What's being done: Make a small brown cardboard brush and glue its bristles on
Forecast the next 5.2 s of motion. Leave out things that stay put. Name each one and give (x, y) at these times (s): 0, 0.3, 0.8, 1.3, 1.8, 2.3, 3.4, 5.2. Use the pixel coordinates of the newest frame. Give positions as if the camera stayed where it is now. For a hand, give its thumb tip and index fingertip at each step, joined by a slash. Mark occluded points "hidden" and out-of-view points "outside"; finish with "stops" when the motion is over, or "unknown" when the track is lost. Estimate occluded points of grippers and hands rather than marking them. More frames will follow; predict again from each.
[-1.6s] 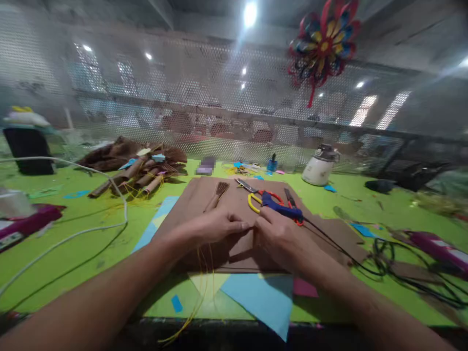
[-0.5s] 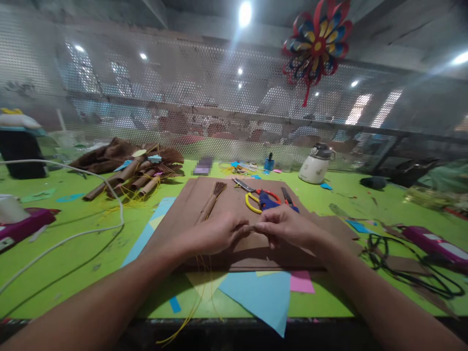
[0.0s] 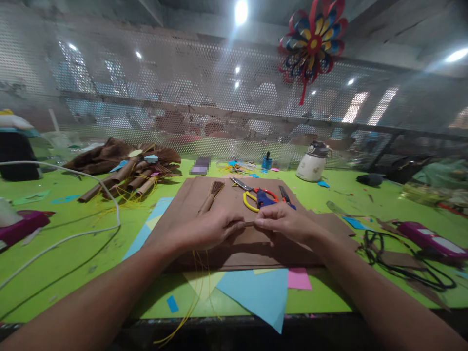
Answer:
small brown cardboard strip: (249, 223) (250, 223) (246, 226) (250, 247) (241, 238) (243, 238) (243, 239) (246, 231)
left hand: (246, 228)/(235, 241) (247, 225)/(230, 238) (252, 223)/(250, 241) (248, 218)/(248, 226) (238, 237)/(232, 240) (242, 236)/(239, 243) (238, 235)/(232, 241) (240, 227)/(231, 238)
right hand: (254, 223)/(266, 233) (259, 222)/(268, 232) (262, 226)/(253, 219) (251, 236)/(255, 243) (247, 239)/(245, 243) (249, 240)/(246, 246) (252, 240)/(257, 243) (260, 234)/(260, 239)

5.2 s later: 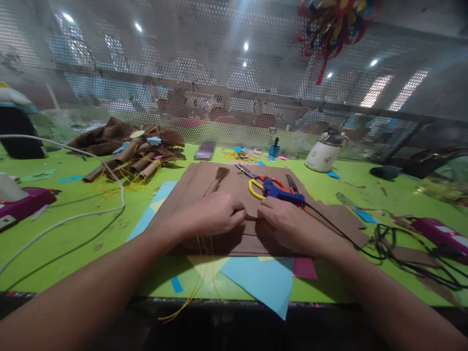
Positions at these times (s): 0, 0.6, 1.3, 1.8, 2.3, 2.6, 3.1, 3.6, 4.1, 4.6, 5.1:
small brown cardboard strip: (251, 218) (254, 212) (257, 210) (258, 198) (256, 211) (253, 229) (248, 227) (247, 225) (249, 228) (252, 225) (251, 213)
left hand: (245, 214)/(235, 225) (251, 213)/(237, 227) (257, 211)/(239, 229) (252, 203)/(247, 214) (261, 215)/(260, 230) (256, 203)/(256, 208) (243, 225)/(243, 228) (245, 225)/(247, 228) (240, 221)/(235, 231) (244, 232)/(243, 237) (247, 211)/(236, 225)
right hand: (265, 222)/(265, 226) (262, 217)/(256, 210) (261, 209)/(273, 217) (280, 192)/(267, 188) (267, 214)/(260, 211) (263, 227)/(263, 230) (254, 229)/(251, 231) (255, 229)/(251, 233) (261, 232)/(267, 237) (264, 232)/(265, 236) (269, 225)/(265, 230)

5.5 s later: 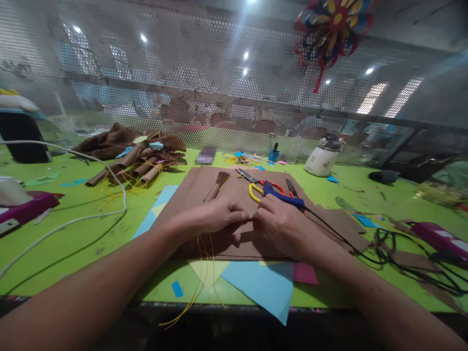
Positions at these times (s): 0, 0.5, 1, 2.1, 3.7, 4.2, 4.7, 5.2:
small brown cardboard strip: (250, 220) (254, 220) (257, 216) (263, 219) (252, 230) stops
left hand: (254, 217)/(241, 233) (258, 217)/(251, 232) (256, 219)/(239, 230) (263, 231)/(266, 241) unknown
right hand: (260, 221)/(260, 228) (260, 219)/(259, 225) (262, 211)/(272, 224) (269, 214)/(268, 219) (258, 234)/(254, 239) (263, 235)/(267, 238) (259, 234)/(262, 234) (262, 235)/(262, 237)

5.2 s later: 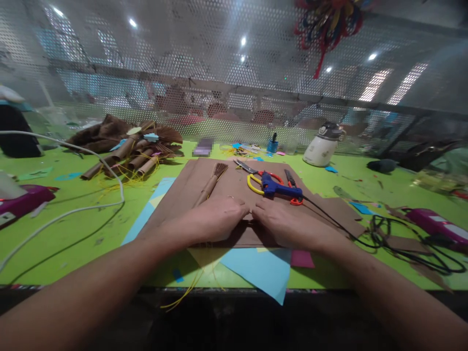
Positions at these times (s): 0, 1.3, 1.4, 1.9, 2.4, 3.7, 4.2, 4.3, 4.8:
small brown cardboard strip: (249, 216) (248, 203) (248, 203) (251, 203) (251, 201) (252, 201) (248, 201) (247, 200) (257, 200)
left hand: (243, 220)/(240, 226) (241, 198)/(239, 212) (244, 197)/(243, 219) (250, 203)/(245, 225) (251, 205)/(258, 207) (253, 203)/(249, 215) (245, 203)/(237, 215) (245, 201)/(235, 214) (254, 198)/(247, 216)
right hand: (259, 223)/(259, 225) (259, 208)/(252, 213) (259, 208)/(250, 212) (260, 204)/(251, 195) (258, 193)/(264, 207) (252, 202)/(256, 214) (255, 197)/(260, 209) (256, 194)/(261, 207) (261, 205)/(251, 199)

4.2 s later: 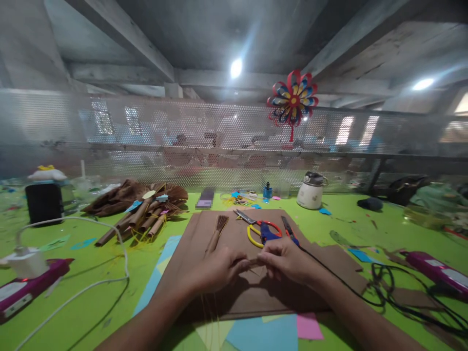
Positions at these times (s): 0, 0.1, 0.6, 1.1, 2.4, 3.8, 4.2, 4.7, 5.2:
small brown cardboard strip: (254, 261) (253, 261) (261, 263) (263, 253) (254, 275) (256, 268) (256, 272) (260, 264) (259, 258)
left hand: (252, 264)/(246, 277) (251, 263)/(243, 277) (259, 262)/(254, 280) (259, 263)/(261, 272) (252, 283)/(252, 285) (256, 271)/(249, 288) (258, 276)/(252, 294) (257, 269)/(256, 278) (253, 263)/(245, 278)
right hand: (259, 257)/(266, 269) (260, 254)/(267, 267) (265, 269)/(256, 261) (265, 256)/(263, 255) (261, 283)/(262, 291) (270, 275)/(268, 278) (269, 270)/(261, 263) (262, 266)/(271, 273) (268, 253)/(273, 266)

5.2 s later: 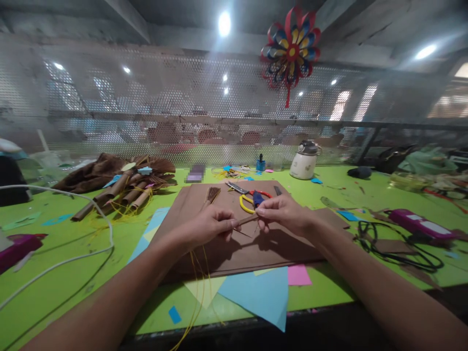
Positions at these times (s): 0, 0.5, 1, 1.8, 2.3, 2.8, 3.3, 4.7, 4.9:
small brown cardboard strip: (248, 219) (248, 215) (248, 212) (251, 210) (247, 213) (246, 218) (247, 237) (214, 207) (217, 209)
blue hot glue gun: (260, 199) (260, 199) (260, 199) (260, 199) (260, 199) (260, 199) (260, 199) hidden (296, 178)
left hand: (242, 225)/(233, 239) (239, 220)/(233, 236) (233, 220)/(239, 223) (235, 218)/(243, 217) (234, 219)/(241, 222) (244, 227)/(237, 243) (251, 233)/(249, 238) (220, 198)/(216, 203) (222, 198)/(218, 204)
right hand: (257, 213)/(262, 227) (256, 220)/(247, 212) (256, 217)/(252, 212) (257, 219)/(253, 208) (260, 210)/(258, 211) (255, 207)/(259, 214) (245, 218)/(255, 222) unknown

